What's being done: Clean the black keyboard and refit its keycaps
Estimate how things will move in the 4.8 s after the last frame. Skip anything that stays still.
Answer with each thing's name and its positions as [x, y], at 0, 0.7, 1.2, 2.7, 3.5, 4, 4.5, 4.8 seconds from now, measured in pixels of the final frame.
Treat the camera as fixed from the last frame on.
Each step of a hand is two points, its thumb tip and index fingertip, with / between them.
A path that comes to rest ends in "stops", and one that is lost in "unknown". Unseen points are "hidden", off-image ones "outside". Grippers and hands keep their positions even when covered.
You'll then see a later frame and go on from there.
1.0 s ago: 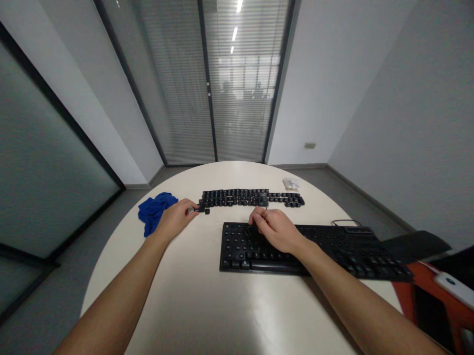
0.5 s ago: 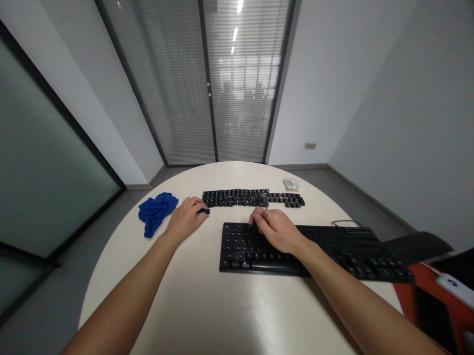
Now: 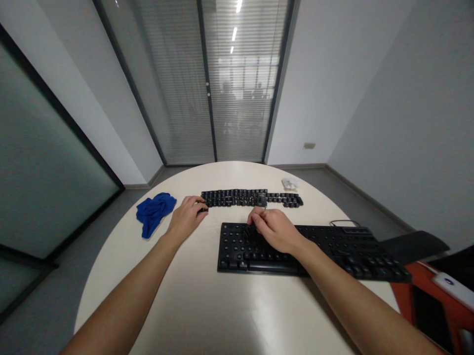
wire keycap puller: [251, 228] [251, 238] [246, 245] [252, 235] [252, 224] [248, 223] [251, 219] [251, 216]
left hand: [207, 212]/[208, 210] [236, 245]/[242, 236] [246, 269]/[250, 246] [247, 260]/[251, 253] [242, 235]/[244, 231] [236, 226]/[238, 224] [238, 227]/[239, 227] [236, 225]/[239, 220]
right hand: [252, 215]/[250, 229] [249, 230]/[251, 242] [248, 245]/[245, 250] [253, 240]/[250, 241] [253, 224]/[251, 223] [250, 224]/[244, 220] [251, 219]/[248, 217] [253, 216]/[249, 213]

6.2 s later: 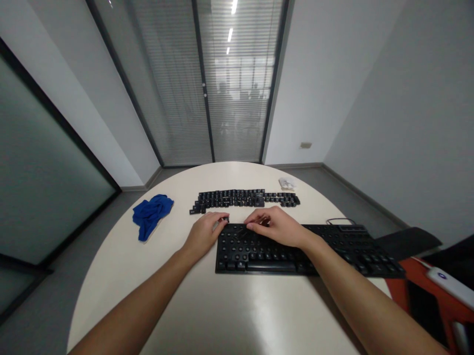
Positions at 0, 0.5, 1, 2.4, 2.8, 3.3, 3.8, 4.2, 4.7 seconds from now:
wire keycap puller: [245, 227] [247, 226] [249, 227] [247, 226] [247, 226] [257, 235] [253, 241] [245, 249] [250, 239]
black keycap: [225, 219] [216, 216] [212, 202] [207, 210] stops
left hand: [226, 222]/[230, 217] [217, 218]/[220, 215] [213, 202]/[215, 198] [209, 212]/[213, 209] [208, 212]/[212, 206] [237, 239]/[243, 229] [240, 246]/[247, 238] stops
right hand: [247, 226]/[245, 226] [250, 224]/[248, 225] [252, 226]/[249, 226] [249, 224]/[248, 226] [249, 224]/[248, 226] [257, 228]/[261, 229] [250, 236]/[255, 239] [246, 253]/[245, 255] [249, 235]/[250, 244]

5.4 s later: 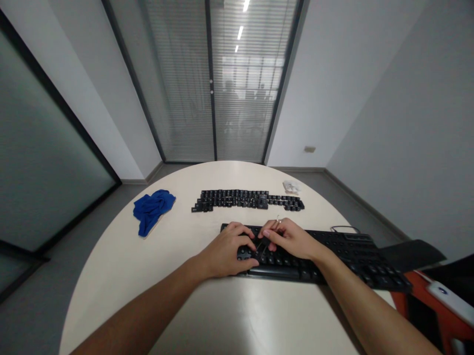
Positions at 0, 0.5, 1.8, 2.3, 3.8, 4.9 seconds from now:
wire keycap puller: [264, 242] [261, 236] stops
black keycap: hidden [252, 247] [252, 243] [251, 245] [218, 212] [216, 209]
left hand: [257, 265]/[257, 254] [252, 253]/[255, 242] [251, 249]/[257, 242] [250, 248]/[258, 245] [220, 215]/[220, 211] [217, 211]/[220, 199]
right hand: [261, 233]/[261, 243] [261, 228]/[263, 242] [260, 222]/[261, 236] [260, 223]/[260, 235] [262, 221]/[262, 233] [262, 221]/[260, 230]

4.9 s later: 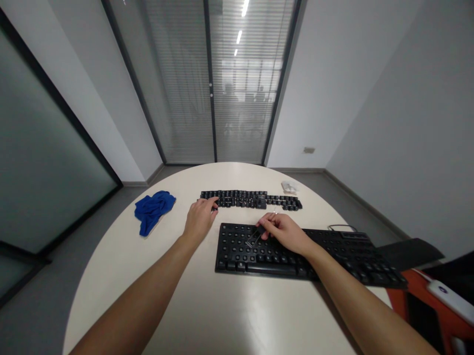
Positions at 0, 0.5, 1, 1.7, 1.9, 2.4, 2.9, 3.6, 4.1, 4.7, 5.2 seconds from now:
black keyboard: [306, 252] [306, 252] [306, 252] [306, 252] [302, 251] [297, 248] stops
wire keycap puller: [259, 232] [260, 231] [267, 234] [258, 246] [258, 243] [259, 241] [259, 239] [258, 234] stops
black keycap: hidden hidden hidden hidden hidden hidden hidden [249, 245] [249, 244] [250, 247] [222, 210]
left hand: [216, 211]/[219, 199] [214, 210]/[218, 199] [249, 247]/[256, 233] [253, 259]/[258, 244] [248, 259]/[254, 243] [250, 260]/[250, 249] [253, 257]/[252, 249] [250, 249]/[251, 242] [247, 249]/[251, 240] [251, 249]/[256, 249] [223, 212]/[226, 207]
right hand: [258, 219]/[257, 229] [258, 220]/[259, 232] [263, 220]/[260, 233] [256, 250]/[258, 256] [257, 243]/[257, 248] [254, 235]/[255, 244] [255, 228]/[260, 246] [258, 222]/[257, 235] [255, 222]/[253, 231] stops

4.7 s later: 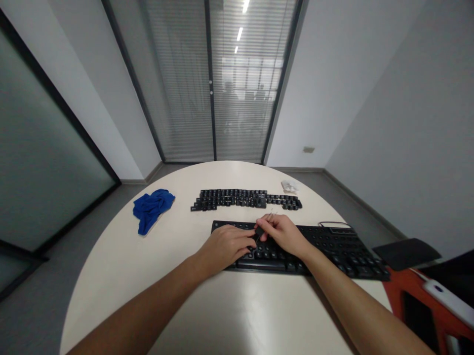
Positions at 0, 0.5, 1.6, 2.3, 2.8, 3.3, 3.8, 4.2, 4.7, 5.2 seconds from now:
black keycap: [250, 247] [222, 209] stops
left hand: [251, 249]/[256, 249] [223, 212]/[226, 206] [220, 209]/[222, 205] [221, 208]/[223, 207] [221, 210]/[223, 208] [220, 209]/[222, 207] [221, 209]/[224, 205] [221, 210]/[224, 208] [222, 207]/[225, 205] [251, 258]/[259, 238]
right hand: [255, 221]/[255, 229] [256, 220]/[256, 230] [256, 220]/[257, 232] [256, 220]/[257, 231] [257, 221]/[257, 231] [256, 221]/[257, 232] [257, 220]/[257, 232] [256, 220]/[257, 232] [264, 216]/[262, 229] [259, 230]/[266, 245]

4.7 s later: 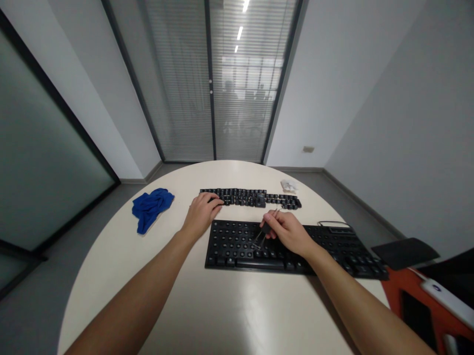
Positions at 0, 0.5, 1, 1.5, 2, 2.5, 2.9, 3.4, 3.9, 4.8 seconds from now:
wire keycap puller: [264, 229] [262, 238] [262, 240] [262, 238] [263, 235] [262, 235] [262, 235] [262, 234] [264, 230] [264, 225]
black keycap: hidden hidden hidden hidden [258, 250] [259, 249] [260, 247] [261, 247] [262, 244] [230, 207]
left hand: [221, 206]/[224, 204] [250, 257]/[258, 237] [252, 257]/[259, 244] [257, 256]/[257, 247] [258, 255]/[258, 248] [259, 257]/[258, 249] [260, 259]/[257, 253] [259, 254]/[257, 250] [261, 254]/[259, 248] [229, 209]/[231, 204]
right hand: [263, 215]/[261, 228] [258, 229]/[265, 244] [256, 234]/[261, 246] [256, 227]/[258, 240] [257, 224]/[258, 237] [256, 223]/[259, 234] [256, 223]/[258, 235] [255, 223]/[259, 234] [258, 219]/[262, 230] [262, 211]/[263, 224]

